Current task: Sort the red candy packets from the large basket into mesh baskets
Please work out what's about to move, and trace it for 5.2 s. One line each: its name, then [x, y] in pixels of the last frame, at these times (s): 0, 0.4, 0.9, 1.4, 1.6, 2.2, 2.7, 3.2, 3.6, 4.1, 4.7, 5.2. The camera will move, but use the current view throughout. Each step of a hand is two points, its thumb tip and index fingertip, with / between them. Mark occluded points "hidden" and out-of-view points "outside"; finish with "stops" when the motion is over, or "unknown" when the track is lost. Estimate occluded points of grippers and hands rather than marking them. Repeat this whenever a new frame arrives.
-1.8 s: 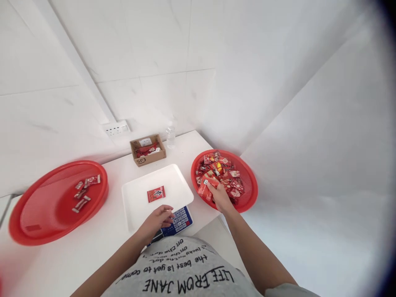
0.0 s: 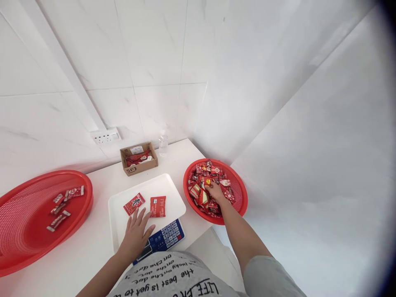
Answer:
red candy packet with white dots: hidden hidden hidden hidden hidden hidden [190, 207] [165, 213] [164, 206] [160, 201] [154, 202] [160, 201]
small orange-red candy packet: hidden hidden hidden hidden hidden hidden hidden [168, 201] [153, 192] stops
small red-and-white candy packet: hidden hidden hidden hidden hidden hidden [187, 192] [147, 198] stops
left hand: [152, 224]/[151, 213] [161, 229]/[162, 213] [156, 233]/[158, 219] [154, 234]/[158, 220] [154, 232]/[158, 219] [154, 232]/[158, 218] [155, 233]/[158, 222] [151, 237]/[154, 226] [152, 233]/[155, 224] [148, 217]/[147, 203] [150, 212]/[149, 201] [149, 198]/[149, 197]
right hand: [206, 185]/[208, 182] [219, 181]/[218, 178] [205, 187]/[207, 178] [200, 185]/[203, 178] [201, 186]/[203, 179] [216, 178]/[216, 178] [188, 188]/[185, 188] [162, 198]/[164, 189] [169, 202]/[166, 187] [165, 203]/[160, 196] [162, 201]/[158, 194] [188, 205]/[187, 196]

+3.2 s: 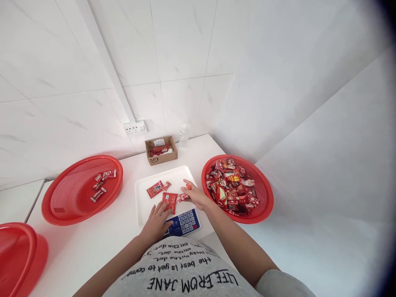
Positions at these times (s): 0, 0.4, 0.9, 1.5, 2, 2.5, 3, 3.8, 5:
red candy packet with white dots: [184, 197] [184, 191] [180, 187] [174, 187] [179, 186] stops
small orange-red candy packet: [188, 186] [175, 177] stops
small red-and-white candy packet: [167, 186] [167, 186] [167, 186] [167, 186] [169, 185] [178, 192] [184, 198] stops
left hand: [169, 220]/[172, 212] [170, 216]/[173, 209] [167, 202]/[167, 190] [169, 198]/[169, 189] [169, 186]/[168, 185] [181, 195]/[179, 190] [180, 196]/[179, 204] [181, 197]/[177, 206] [187, 205]/[182, 209]
right hand: [181, 187]/[183, 180] [187, 192]/[185, 178] [183, 192]/[179, 185] [180, 190]/[177, 183] [206, 198]/[205, 189] [190, 199]/[187, 190] [189, 192]/[190, 198] stops

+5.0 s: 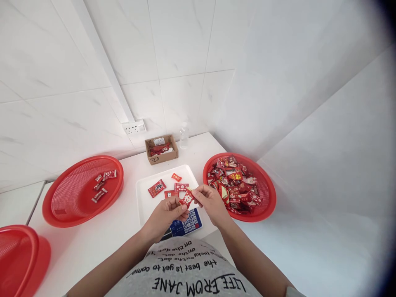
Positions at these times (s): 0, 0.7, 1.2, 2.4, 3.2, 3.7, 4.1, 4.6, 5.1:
red candy packet with black-and-white lettering: [157, 188] [157, 188] [157, 188] [157, 188] [157, 188] [157, 188] [157, 188] [158, 187] [137, 177]
small red-and-white candy packet: [188, 198] [185, 199] [166, 183] [166, 180] stops
red mesh basket with dark red packets: [83, 191] [83, 191] [83, 191] [83, 191] [37, 252] [20, 275] stops
red mesh basket: [15, 261] [15, 261] [15, 261] [15, 261] [77, 208] [93, 195] [98, 194] [109, 179] [109, 179]
left hand: [189, 205]/[185, 209] [186, 202]/[184, 208] [169, 185]/[166, 186] [76, 223]/[71, 230] unknown
right hand: [191, 189]/[194, 197] [189, 192]/[192, 198] [211, 189]/[209, 186] [212, 192]/[211, 189] stops

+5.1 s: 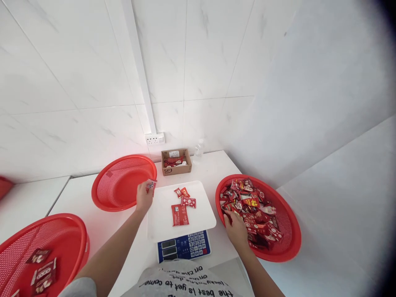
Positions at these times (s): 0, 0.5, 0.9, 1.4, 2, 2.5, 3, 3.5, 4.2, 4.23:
red candy packet with black-and-white lettering: [151, 185] [129, 193] stops
large plain red candy packet: [180, 215] [180, 215] [180, 217] [179, 219] [174, 231] [167, 230] [161, 229] [121, 188] stops
red candy packet with white dots: [189, 202] [189, 202] [189, 202] [189, 202] [189, 202] [189, 202] [189, 202] [188, 202] [178, 210] [177, 211]
left hand: [151, 188]/[152, 183] [181, 210]/[183, 201] [180, 217]/[178, 205] [179, 216]/[175, 214] [172, 236]/[176, 230] [164, 235]/[170, 233] [156, 233]/[159, 233] [141, 198]/[144, 197] [174, 209]/[175, 213] [174, 209]/[174, 213]
right hand: [226, 215]/[224, 212] [226, 215]/[224, 212] [226, 216]/[223, 212] [218, 217]/[218, 211] [175, 230]/[176, 237] [166, 232]/[170, 240] [162, 238]/[162, 244] [187, 211]/[186, 201] [177, 212]/[175, 210] [176, 213]/[175, 212]

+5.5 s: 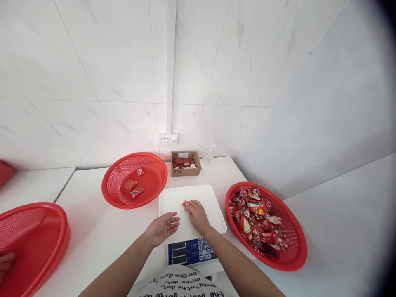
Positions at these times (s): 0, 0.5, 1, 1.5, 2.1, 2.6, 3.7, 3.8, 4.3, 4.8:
small orange-red candy packet: [189, 204] [186, 216] [182, 230] [142, 179] [136, 173] stops
small red-and-white candy packet: [185, 204] [180, 213] [186, 222] [159, 195] [135, 171] stops
red candy packet with gold pattern: hidden hidden hidden hidden hidden hidden hidden hidden [194, 221] [186, 217]
red candy packet with a white end: hidden hidden hidden hidden hidden hidden [307, 210] [301, 209] [214, 221] [214, 221]
left hand: [175, 212]/[177, 214] [179, 211]/[184, 214] [183, 220]/[187, 223] [141, 178]/[146, 177] [204, 230]/[203, 227] [216, 227]/[212, 224] [220, 227]/[217, 226] [223, 225]/[220, 222] [195, 210]/[200, 212] [183, 211]/[186, 210]
right hand: [192, 210]/[184, 209] [183, 228]/[175, 229] [186, 223]/[184, 219] [209, 229]/[208, 224] [263, 221]/[260, 217] [245, 217]/[252, 213] [267, 210]/[264, 205] [255, 211]/[252, 204] [206, 218]/[202, 206] [206, 205]/[208, 195]

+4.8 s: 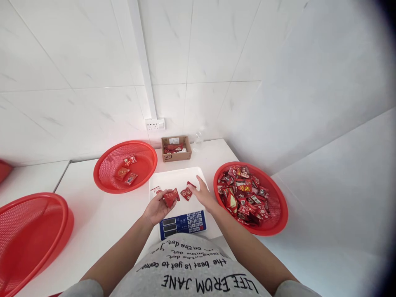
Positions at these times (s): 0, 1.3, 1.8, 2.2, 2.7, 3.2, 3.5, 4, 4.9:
red candy packet with gold pattern: [171, 197] [174, 191] [174, 191] [179, 192] [174, 192] [183, 202] [174, 185] [172, 181] [172, 181]
red candy packet with white floral pattern: [187, 193] [189, 192] [190, 186] stops
red candy packet with a white end: [157, 191] [163, 192] [178, 204] [188, 198] stops
left hand: [169, 191]/[171, 191] [170, 191]/[168, 188] [173, 209]/[175, 206] [174, 206]/[182, 191] [174, 189]/[174, 187] [185, 197]/[182, 202] [174, 189]/[171, 181] [186, 199]/[185, 186] [180, 203]/[176, 189]
right hand: [190, 184]/[194, 176] [191, 201]/[187, 192] [181, 198]/[181, 205] [191, 199]/[189, 200] [190, 198]/[187, 196] [191, 196]/[193, 202] [197, 204]/[193, 200] [193, 201]/[189, 190] [247, 196]/[247, 194]

